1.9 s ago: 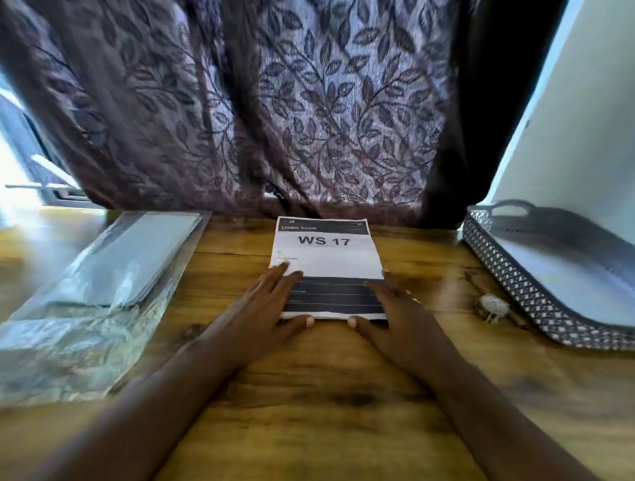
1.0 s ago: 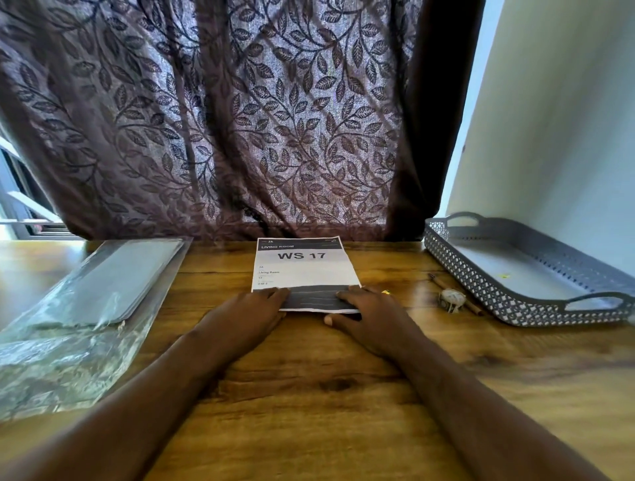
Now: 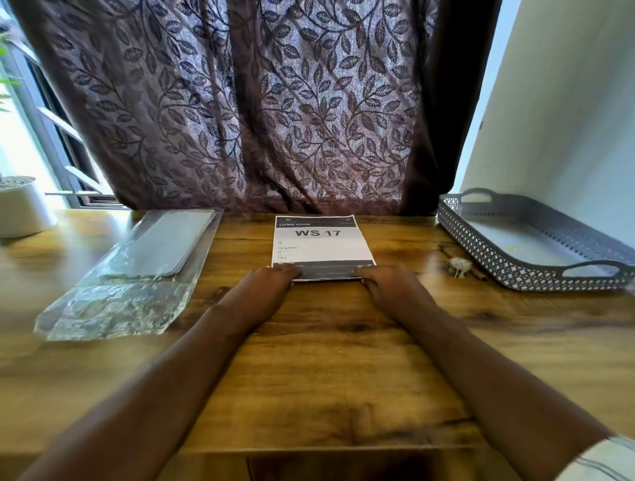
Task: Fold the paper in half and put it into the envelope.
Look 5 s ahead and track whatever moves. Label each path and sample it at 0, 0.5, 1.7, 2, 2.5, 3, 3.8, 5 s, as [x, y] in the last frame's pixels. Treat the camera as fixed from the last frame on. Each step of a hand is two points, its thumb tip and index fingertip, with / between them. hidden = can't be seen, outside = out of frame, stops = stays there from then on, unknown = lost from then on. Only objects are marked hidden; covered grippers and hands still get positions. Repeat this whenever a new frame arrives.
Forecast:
printed WS 17 paper sheet: [320, 247] [326, 271] [332, 293] [333, 295] [336, 286] [336, 280] [339, 292] [341, 286]
left hand: [289, 280]/[303, 265] [294, 311]/[303, 291] [279, 246]/[277, 230] [288, 254]/[282, 230] [285, 231]/[273, 217] [284, 232]/[286, 231] [286, 234]/[289, 237] [304, 231]/[308, 228]
right hand: [366, 276]/[353, 270] [374, 315]/[360, 299] [360, 250]/[384, 264] [368, 246]/[370, 243] [380, 226]/[377, 226] [376, 229]/[373, 221] [388, 229]/[369, 236] [348, 229]/[346, 235]

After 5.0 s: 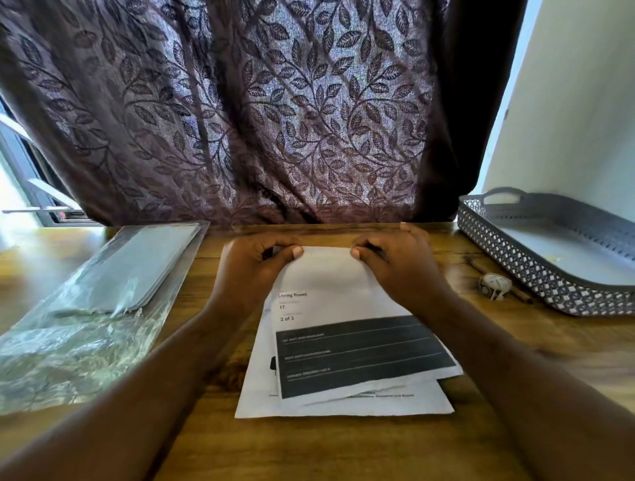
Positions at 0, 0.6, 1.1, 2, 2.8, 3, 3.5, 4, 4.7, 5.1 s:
printed WS 17 paper sheet: [349, 317] [339, 316] [323, 308] [332, 309] [340, 303] [354, 291] [342, 286] [336, 296] [350, 323] [337, 306]
left hand: [299, 249]/[304, 246] [285, 247]/[288, 244] [275, 235]/[276, 231] [288, 247]/[288, 249] [271, 236]/[273, 239] [280, 250]/[281, 238] [275, 251]/[283, 240] [284, 265]/[287, 252] [315, 268]/[323, 269] [295, 263]/[300, 262]
right hand: [355, 244]/[353, 251] [376, 247]/[382, 253] [378, 244]/[376, 246] [379, 242]/[378, 244] [380, 258]/[375, 244] [392, 242]/[388, 231] [388, 253]/[379, 244] [375, 261]/[371, 255] [339, 268]/[337, 270] [370, 264]/[367, 271]

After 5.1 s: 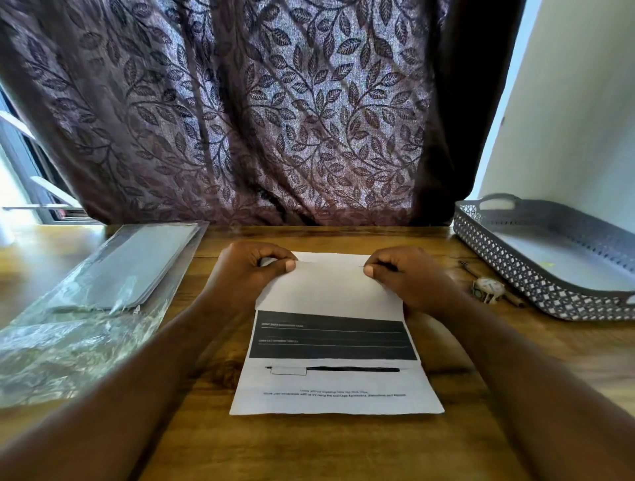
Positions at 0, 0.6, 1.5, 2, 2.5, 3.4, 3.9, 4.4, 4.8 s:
printed WS 17 paper sheet: [332, 307] [320, 303] [309, 305] [334, 288] [335, 288] [323, 246] [328, 242] [336, 234] [389, 238]
left hand: [292, 263]/[297, 263] [278, 259]/[281, 258] [316, 262]/[319, 262] [279, 244]/[280, 247] [273, 246]/[273, 252] [265, 247]/[277, 239] [247, 223]/[276, 231] [288, 249]/[292, 237] [327, 262]/[327, 240]
right hand: [366, 266]/[363, 273] [374, 268]/[374, 275] [343, 260]/[341, 258] [392, 240]/[390, 241] [393, 241]/[390, 242] [392, 249]/[378, 239] [375, 249]/[369, 238] [384, 233]/[371, 230] [333, 255]/[320, 246]

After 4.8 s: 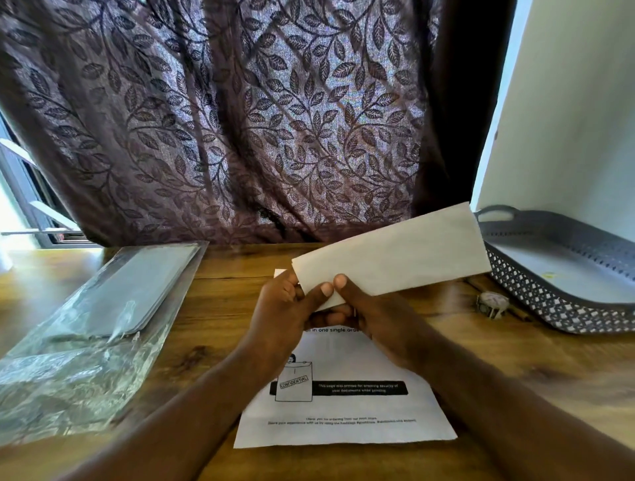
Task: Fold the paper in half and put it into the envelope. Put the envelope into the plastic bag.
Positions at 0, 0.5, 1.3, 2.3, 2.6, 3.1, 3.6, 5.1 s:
printed WS 17 paper sheet: [392, 256] [356, 248] [312, 237] [314, 246] [331, 262] [334, 294] [336, 308] [324, 320]
left hand: [330, 282]/[330, 259] [308, 272]/[306, 257] [279, 248]/[290, 250] [254, 245]/[266, 246] [269, 265]/[277, 261] [277, 288]/[271, 305] [274, 284]/[264, 300] [14, 388]/outside
right hand: [336, 275]/[323, 266] [390, 242]/[377, 234] [370, 263]/[352, 269] [371, 264]/[354, 268] [388, 267]/[378, 287] [383, 300]/[393, 309] [387, 292]/[412, 311] [29, 429]/[36, 410]

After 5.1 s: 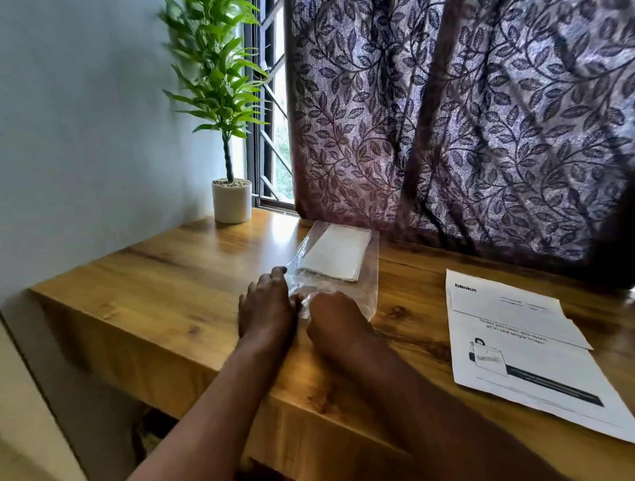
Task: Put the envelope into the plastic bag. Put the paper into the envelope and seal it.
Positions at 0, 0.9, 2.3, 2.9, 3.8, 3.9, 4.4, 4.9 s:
white envelope with yellow strip: hidden hidden [335, 273] [360, 260] [540, 299] [548, 310] [471, 329] [499, 328]
left hand: [299, 292]/[283, 267] [297, 290]/[282, 258] [297, 301]/[289, 255] [305, 290]/[304, 264] [497, 254]/[497, 272] [499, 287]/[494, 283] [496, 296]/[494, 285] [493, 276]/[456, 290]
right hand: [316, 317]/[311, 309] [309, 274]/[312, 278] [329, 308]/[326, 289] [402, 248]/[405, 240] outside [621, 379]/[618, 362] [545, 301]/[561, 281] [580, 299]/[579, 303]

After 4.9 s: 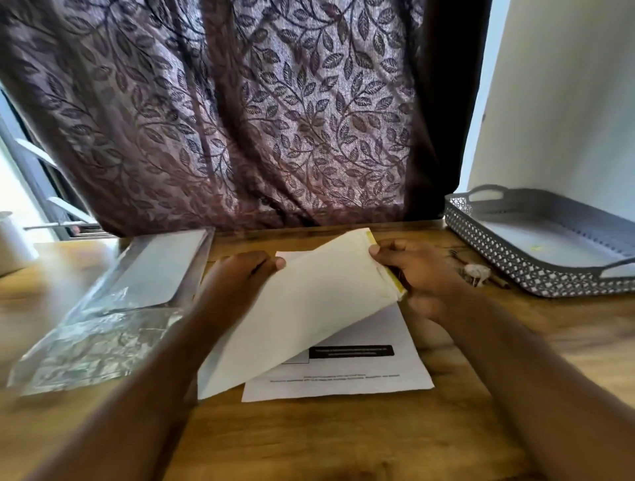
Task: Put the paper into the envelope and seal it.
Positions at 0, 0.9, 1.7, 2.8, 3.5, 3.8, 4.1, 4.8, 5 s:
white envelope with yellow strip: [303, 309] [285, 329] [276, 330] [268, 317] [287, 290] [289, 293] [267, 286] [260, 277] [258, 272]
left hand: [281, 257]/[257, 281] [299, 269]/[295, 274] [294, 269]/[295, 269] [292, 262]/[295, 266] [335, 335]/[331, 232] [332, 340]/[328, 233] [315, 320]/[305, 221] [296, 314]/[272, 218] [293, 310]/[263, 213]
right hand: [370, 252]/[365, 258] [345, 277]/[347, 256] [349, 263]/[338, 278] [329, 279]/[308, 279] [358, 239]/[327, 248] [353, 237]/[319, 254] [375, 216]/[331, 245] [358, 283]/[374, 259] [359, 294]/[371, 265]

